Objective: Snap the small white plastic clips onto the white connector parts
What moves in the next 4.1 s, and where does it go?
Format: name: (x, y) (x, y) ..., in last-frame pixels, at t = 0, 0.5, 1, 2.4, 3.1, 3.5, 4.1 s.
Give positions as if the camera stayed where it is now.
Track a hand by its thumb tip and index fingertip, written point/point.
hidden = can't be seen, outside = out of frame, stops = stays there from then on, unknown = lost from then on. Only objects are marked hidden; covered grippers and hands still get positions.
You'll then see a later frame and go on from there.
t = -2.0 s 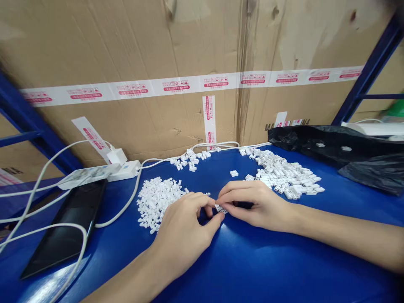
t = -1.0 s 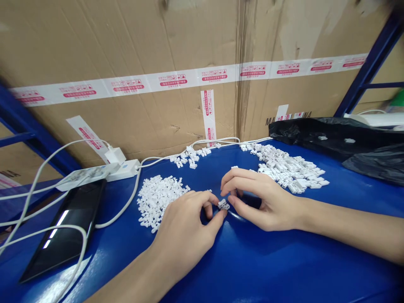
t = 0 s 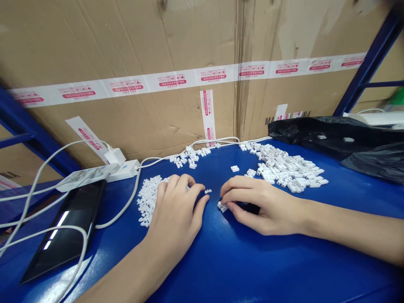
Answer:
white plastic connector: (222, 206) (226, 204) (226, 204) (226, 204) (225, 202) (222, 201) (223, 196)
small white plastic clip: (208, 191) (210, 194) (225, 197) (224, 201) (223, 199) (221, 198) (222, 193)
left hand: (204, 193)/(206, 192) (210, 195)/(212, 199) (224, 201)/(227, 200) (220, 203)/(224, 209) (219, 208)/(224, 198) (220, 206)/(225, 201) (216, 197)/(213, 185)
right hand: (231, 205)/(221, 210) (231, 196)/(220, 194) (233, 198)/(223, 197) (233, 203)/(227, 208) (238, 202)/(230, 206) (234, 203)/(227, 212) (237, 207)/(236, 208)

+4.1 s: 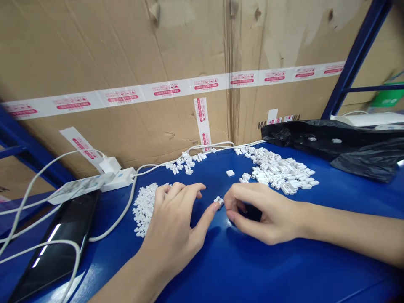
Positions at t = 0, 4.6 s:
right hand: (232, 212)/(231, 213) (219, 211)/(245, 218)

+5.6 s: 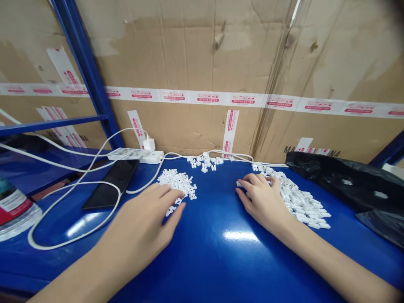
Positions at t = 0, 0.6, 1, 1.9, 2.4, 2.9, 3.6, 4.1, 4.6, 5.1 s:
white plastic connector: (239, 183) (224, 203) stops
left hand: (186, 201)/(187, 200) (198, 185)/(198, 187) (196, 182)/(194, 188) (221, 193)/(222, 198) (223, 194)/(225, 197) (221, 198)/(226, 201) (222, 198)/(227, 202) (223, 201)/(226, 206) (224, 206)/(225, 202) (224, 209)/(226, 202)
right hand: (241, 186)/(239, 185) (222, 208)/(221, 202) (224, 208)/(223, 207) (223, 210)/(222, 208) (224, 207)/(225, 203) (224, 206)/(227, 205) (225, 206)/(226, 205) (226, 206)/(227, 205) stops

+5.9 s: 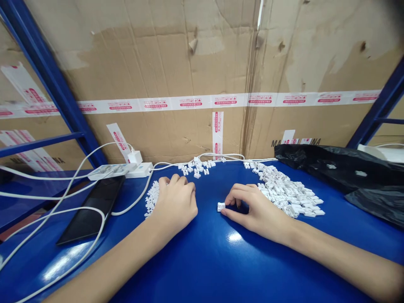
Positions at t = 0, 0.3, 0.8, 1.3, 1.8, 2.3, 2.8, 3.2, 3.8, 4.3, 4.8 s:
small white plastic clip: hidden (194, 196) (211, 191) (219, 202) (220, 205) (221, 206) (221, 205) (221, 205) (221, 206) (220, 207) hidden
left hand: (190, 191)/(191, 195) (191, 193)/(191, 202) (208, 192)/(209, 199) (218, 201)/(220, 203) (219, 209)/(217, 214) (220, 209)/(218, 215) (221, 211)/(219, 215) (220, 212)/(219, 216) (218, 207)/(221, 215) (219, 215)/(222, 210) (224, 224)/(221, 208)

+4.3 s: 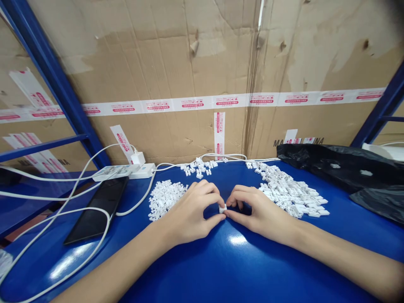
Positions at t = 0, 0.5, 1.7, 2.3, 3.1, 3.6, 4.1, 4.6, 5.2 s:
left hand: (222, 216)/(225, 211) (228, 224)/(225, 208) (241, 233)/(224, 212) (238, 223)/(225, 208) (237, 226)/(223, 214) stops

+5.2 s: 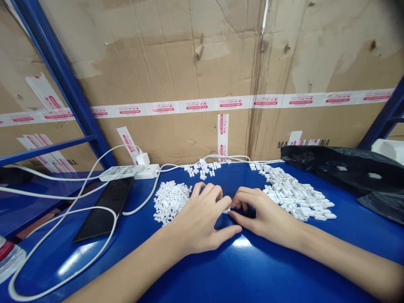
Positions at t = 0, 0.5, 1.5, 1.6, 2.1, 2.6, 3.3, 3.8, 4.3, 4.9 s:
white plastic connector: (227, 210) (227, 209) (218, 188) (218, 188) hidden hidden hidden hidden hidden hidden
white plastic connector: hidden hidden hidden hidden hidden hidden (255, 195) (241, 201) (237, 211) (234, 215)
left hand: (240, 229)/(228, 213) (239, 228)/(228, 212) (227, 211)/(216, 204) (226, 211)/(218, 205) (231, 212)/(226, 211) (227, 205)/(220, 191) (194, 188)/(188, 188) (197, 185)/(194, 193) (215, 193)/(216, 199) (220, 197)/(224, 200)
right hand: (232, 212)/(238, 215) (232, 212)/(238, 215) (235, 208)/(231, 203) (236, 206)/(233, 205) (237, 203)/(228, 197) (238, 200)/(230, 194) (249, 193)/(255, 195) (234, 205)/(233, 197) (240, 198)/(236, 204) (236, 211)/(227, 208)

